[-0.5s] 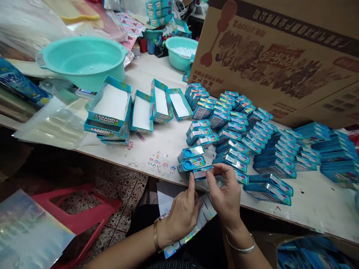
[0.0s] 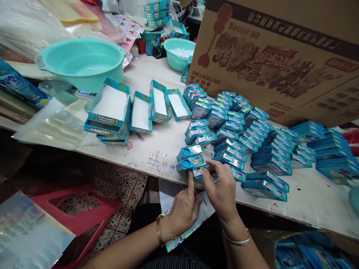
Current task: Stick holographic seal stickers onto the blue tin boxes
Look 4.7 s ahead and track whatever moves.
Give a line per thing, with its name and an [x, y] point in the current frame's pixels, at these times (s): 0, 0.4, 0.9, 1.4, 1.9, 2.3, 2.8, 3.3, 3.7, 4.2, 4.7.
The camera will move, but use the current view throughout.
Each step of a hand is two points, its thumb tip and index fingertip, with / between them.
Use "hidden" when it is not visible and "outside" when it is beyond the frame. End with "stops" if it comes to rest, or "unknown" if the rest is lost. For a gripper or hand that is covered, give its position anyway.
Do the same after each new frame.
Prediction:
holographic sticker sheet: [192, 223] [189, 225] [186, 259] [181, 251] [177, 248] [166, 233] [175, 217] [181, 212] [183, 214] [176, 232] [189, 264]
holographic seal sticker: hidden hidden hidden hidden hidden [202, 206] [182, 167] [189, 163] [189, 164] [194, 161] [194, 161]
left hand: [198, 200]/[191, 173] [194, 212]/[195, 179] [198, 247]/[222, 231] [197, 236]/[219, 225] [193, 231]/[215, 220] [177, 209]/[189, 188] [183, 202]/[170, 177] [191, 192]/[180, 166] [191, 193]/[181, 165] [185, 225]/[198, 195] [192, 254]/[223, 237]
right hand: [207, 169]/[205, 163] [225, 178]/[220, 169] [226, 225]/[214, 219] [231, 227]/[214, 220] [223, 221]/[211, 219] [218, 192]/[216, 195] [193, 160]/[196, 156] [195, 160]/[196, 156] [196, 158]/[197, 150] [218, 189]/[213, 181] [229, 231]/[219, 226]

